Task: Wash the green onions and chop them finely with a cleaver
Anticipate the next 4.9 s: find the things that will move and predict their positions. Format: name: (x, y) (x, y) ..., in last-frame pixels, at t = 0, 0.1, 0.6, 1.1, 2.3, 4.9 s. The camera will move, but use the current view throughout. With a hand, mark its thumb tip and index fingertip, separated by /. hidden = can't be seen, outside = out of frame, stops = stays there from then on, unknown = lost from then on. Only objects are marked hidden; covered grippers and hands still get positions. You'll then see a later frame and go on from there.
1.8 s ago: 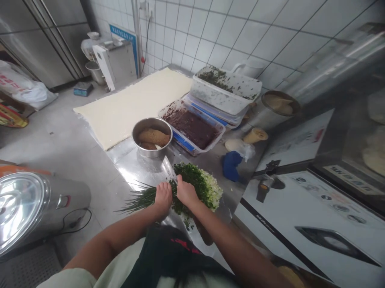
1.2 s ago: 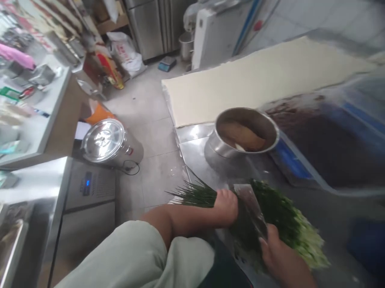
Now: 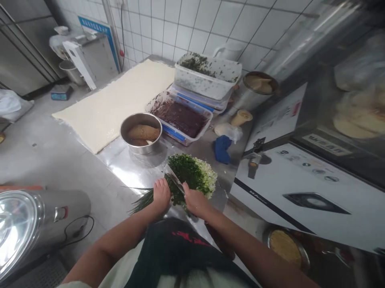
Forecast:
steel cleaver: (174, 179) (173, 174) (172, 165) (163, 166) (172, 163) hidden
bunch of green onions: (148, 198) (149, 197) (144, 194) (146, 193) (145, 190) hidden
left hand: (171, 190)/(165, 180) (171, 189)/(166, 181) (168, 186)/(166, 178) (167, 184)/(167, 180) (166, 179)/(165, 176) outside/(111, 286)
right hand: (187, 197)/(183, 186) (183, 192)/(180, 182) (184, 183)/(180, 174) (177, 183)/(172, 176) (180, 178)/(179, 171) unknown

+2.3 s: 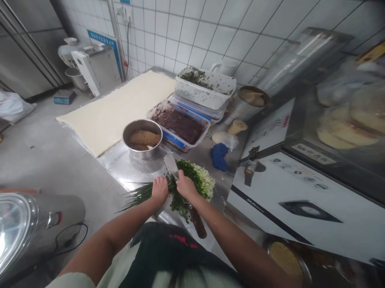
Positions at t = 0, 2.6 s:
left hand: (165, 184)/(165, 180) outside

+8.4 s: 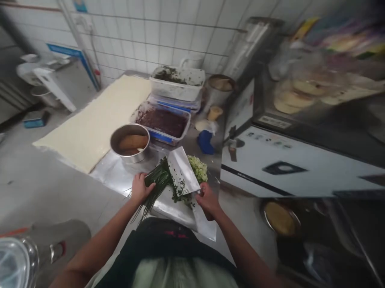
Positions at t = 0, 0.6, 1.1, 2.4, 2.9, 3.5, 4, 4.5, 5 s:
steel cleaver: (183, 171) (183, 172) (172, 174) (157, 161) (166, 168) (169, 162) (163, 166) (167, 162) (158, 162)
bunch of green onions: (153, 184) (148, 182) (143, 184) stops
left hand: (154, 183)/(149, 174) (167, 185)/(161, 167) (166, 183)/(159, 169) (160, 178)/(160, 173) (159, 178)/(157, 174) (163, 180)/(157, 172) (158, 177)/(158, 173) (164, 182)/(157, 170) (160, 177)/(159, 172)
right hand: (199, 194)/(199, 190) (195, 193)/(192, 188) (186, 192)/(186, 193) (167, 171)/(166, 168) (176, 179)/(175, 177) (174, 172)/(176, 170) (171, 176)/(171, 173) (174, 174)/(176, 171) (169, 172)/(168, 169)

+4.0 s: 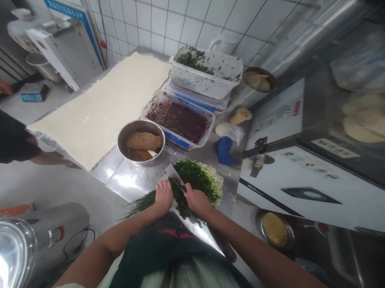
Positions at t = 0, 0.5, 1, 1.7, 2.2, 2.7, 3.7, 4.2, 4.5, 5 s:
steel cleaver: (176, 178) (182, 176) (171, 172) (182, 184) (173, 169) (179, 182) (176, 183) (168, 162) (169, 168) (170, 179)
left hand: (168, 189)/(168, 183) (175, 195)/(168, 180) (169, 189)/(169, 182) (172, 193)/(165, 181) (168, 190)/(167, 179) (168, 191)/(166, 179) (170, 190)/(171, 187) (173, 187)/(175, 183) unknown
right hand: (185, 194)/(185, 188) (190, 193)/(192, 187) (183, 187)/(182, 182) (193, 200)/(193, 194) (182, 183)/(183, 179) (189, 198)/(189, 193) (187, 196)/(186, 191) (177, 170)/(173, 170) unknown

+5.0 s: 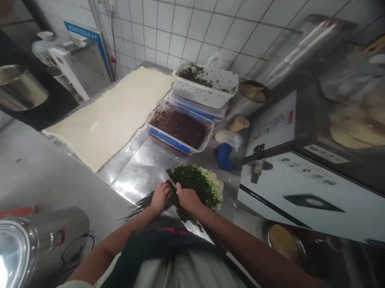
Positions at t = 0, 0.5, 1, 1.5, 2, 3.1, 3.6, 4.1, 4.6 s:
steel cleaver: (171, 181) (175, 182) (165, 170) (172, 185) (165, 169) (165, 172) (170, 182) (164, 166) (167, 181)
left hand: (171, 191)/(172, 192) (171, 191)/(172, 191) (171, 191)/(172, 190) (169, 191)/(170, 191) (171, 194)/(168, 189) (169, 193)/(163, 180) (168, 195)/(161, 181) (169, 196)/(162, 181) (164, 185)/(166, 185)
right hand: (178, 192)/(177, 187) (185, 197)/(185, 192) (173, 179)/(174, 175) (181, 198)/(180, 193) (173, 180)/(174, 175) (173, 185)/(174, 182) (179, 195)/(179, 191) (169, 176)/(171, 173) (176, 192)/(176, 187)

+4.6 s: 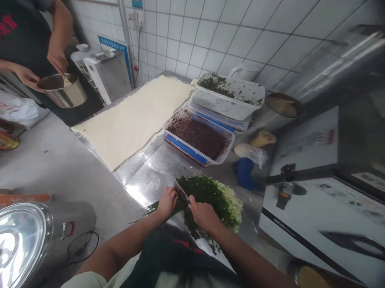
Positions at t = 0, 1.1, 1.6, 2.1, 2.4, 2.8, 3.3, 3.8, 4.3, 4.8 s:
steel cleaver: (182, 191) (174, 182) (183, 185) (172, 182) (180, 177) (182, 193) (185, 188) (183, 189) (177, 177) (180, 188)
left hand: (178, 196)/(179, 196) (177, 195)/(178, 196) (173, 200)/(176, 198) (176, 199)/(177, 198) (180, 212)/(178, 199) (177, 210)/(178, 201) (180, 202)/(181, 195) (179, 196)/(182, 195) (179, 196)/(182, 195) (176, 201)/(172, 190)
right hand: (191, 205)/(191, 200) (183, 191)/(181, 187) (191, 200)/(194, 194) (179, 194)/(178, 190) (186, 188)/(189, 184) (190, 207)/(192, 204) (192, 202)/(195, 198) (191, 203)/(192, 200) (183, 185)/(185, 181) (189, 211)/(190, 203)

